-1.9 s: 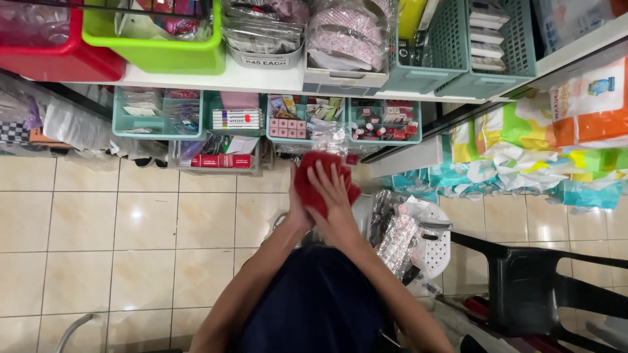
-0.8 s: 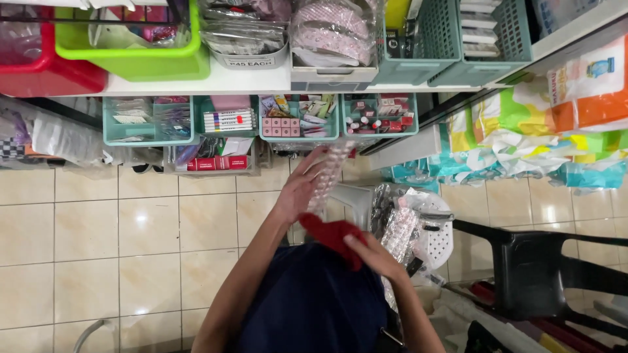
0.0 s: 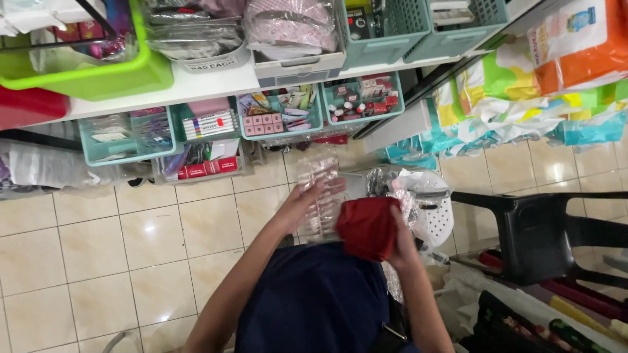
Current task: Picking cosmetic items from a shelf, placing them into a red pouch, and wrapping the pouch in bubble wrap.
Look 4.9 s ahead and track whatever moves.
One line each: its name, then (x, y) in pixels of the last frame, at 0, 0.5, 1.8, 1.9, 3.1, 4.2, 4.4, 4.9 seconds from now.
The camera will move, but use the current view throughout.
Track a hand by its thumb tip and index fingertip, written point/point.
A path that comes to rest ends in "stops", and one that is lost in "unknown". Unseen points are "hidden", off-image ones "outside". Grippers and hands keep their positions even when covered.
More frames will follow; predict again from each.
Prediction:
red cloth: (368, 227) (403, 211) (399, 213) (399, 213) (399, 213) (399, 213) (399, 213) (415, 208)
clear packet of pale pink nails: (320, 196) (320, 187) (457, 111) (492, 83) outside hidden hidden hidden
left hand: (337, 174)/(337, 175) (272, 163)/(299, 166) (421, 58)/(416, 59) (478, 14)/(467, 10) outside unknown
right hand: (390, 195)/(373, 206) (374, 241)/(381, 222) (508, 157)/(503, 156) (531, 146)/(526, 144) outside (453, 184)/(453, 173) (396, 229)/(405, 211) (403, 223)/(410, 205)

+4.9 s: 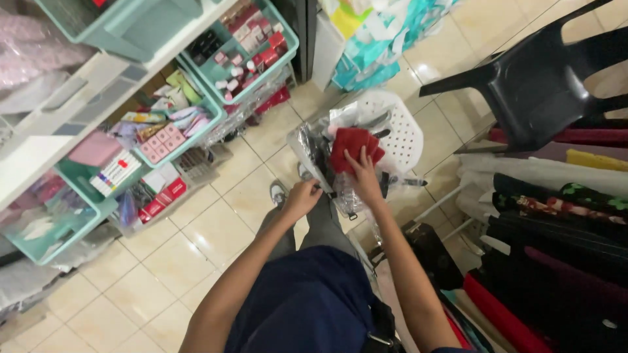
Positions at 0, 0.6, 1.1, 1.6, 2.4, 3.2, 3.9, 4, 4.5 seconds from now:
red cloth: (354, 150) (410, 179) (407, 169) (239, 190) (136, 236) (222, 223) (111, 265) (95, 251) (111, 249)
clear packet of white nails: hidden (346, 169) (274, 156) (187, 190) (198, 203) (185, 188) (126, 194) (116, 180) (148, 172)
left hand: (324, 192)/(321, 185) (340, 180)/(333, 181) (272, 156)/(278, 146) (168, 196)/(187, 175) (169, 207)/(186, 187) (188, 208)/(167, 182) (114, 218)/(152, 213) (115, 213)/(147, 213) (135, 204)/(173, 183)
right hand: (347, 174)/(345, 151) (435, 180)/(424, 170) (442, 164)/(425, 152) (234, 208)/(255, 169) (168, 247)/(147, 226) (226, 194)/(260, 168) (191, 250)/(136, 251) (181, 228)/(128, 228) (201, 232)/(151, 233)

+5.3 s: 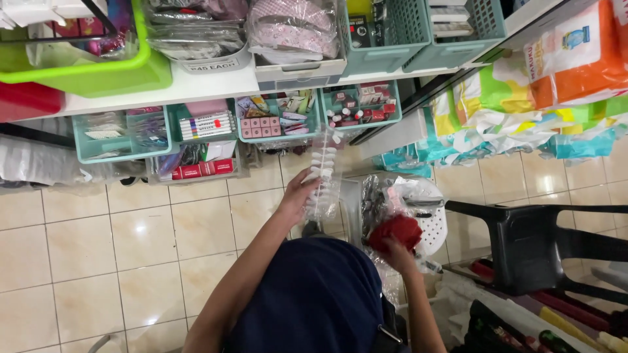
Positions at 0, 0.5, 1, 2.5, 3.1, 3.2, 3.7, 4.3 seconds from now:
red cloth: (395, 233) (402, 239) (402, 239) (402, 239) (402, 239) (402, 239) (402, 239) (418, 237)
clear packet of white nails: (323, 175) (350, 195) (370, 154) outside outside outside hidden hidden
left hand: (319, 179)/(312, 169) (346, 195)/(335, 183) (349, 177)/(350, 172) outside outside outside (474, 169)/(510, 148) (374, 232)/(379, 226)
right hand: (378, 251)/(384, 237) (359, 191)/(354, 186) (377, 173)/(386, 164) outside outside outside (465, 195)/(460, 189) (385, 235)/(411, 228)

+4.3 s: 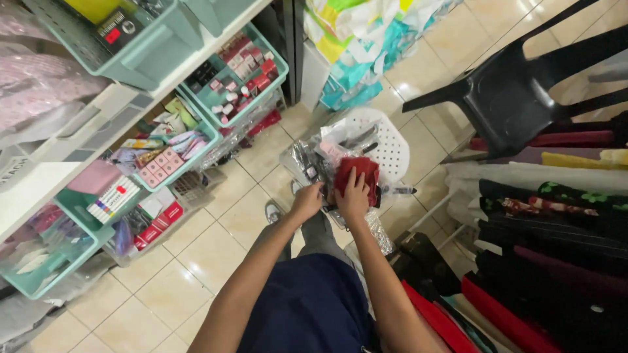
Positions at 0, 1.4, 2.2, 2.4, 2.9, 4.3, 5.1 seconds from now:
red cloth: (357, 179) (344, 186) (149, 276) (149, 239) (148, 304) (154, 207) (203, 251)
clear packet of bright pink nails: hidden (266, 198) (188, 214) (185, 248) (195, 218) (216, 218) (212, 208)
left hand: (321, 196)/(324, 185) (239, 186)/(254, 179) (155, 213)/(176, 195) (154, 221)/(174, 211) (151, 222)/(204, 201) (184, 210)/(209, 188) (205, 219)/(187, 195)
right hand: (335, 191)/(355, 168) (375, 174)/(369, 169) (200, 282)/(167, 273) (194, 231)/(179, 205) (207, 295)/(197, 285) (187, 199)/(184, 181) (227, 211)/(249, 193)

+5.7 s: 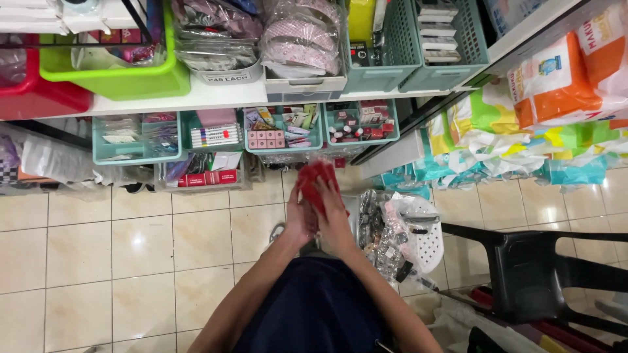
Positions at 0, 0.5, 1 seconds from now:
red cloth: (317, 184) (306, 208) (394, 242)
clear packet of bright pink nails: (314, 186) (307, 186) (317, 201)
left hand: (300, 178)/(325, 181) (279, 186)/(308, 183) (320, 201)/(305, 193)
right hand: (316, 206)/(316, 181) (302, 235)/(293, 218) (385, 241)/(390, 232)

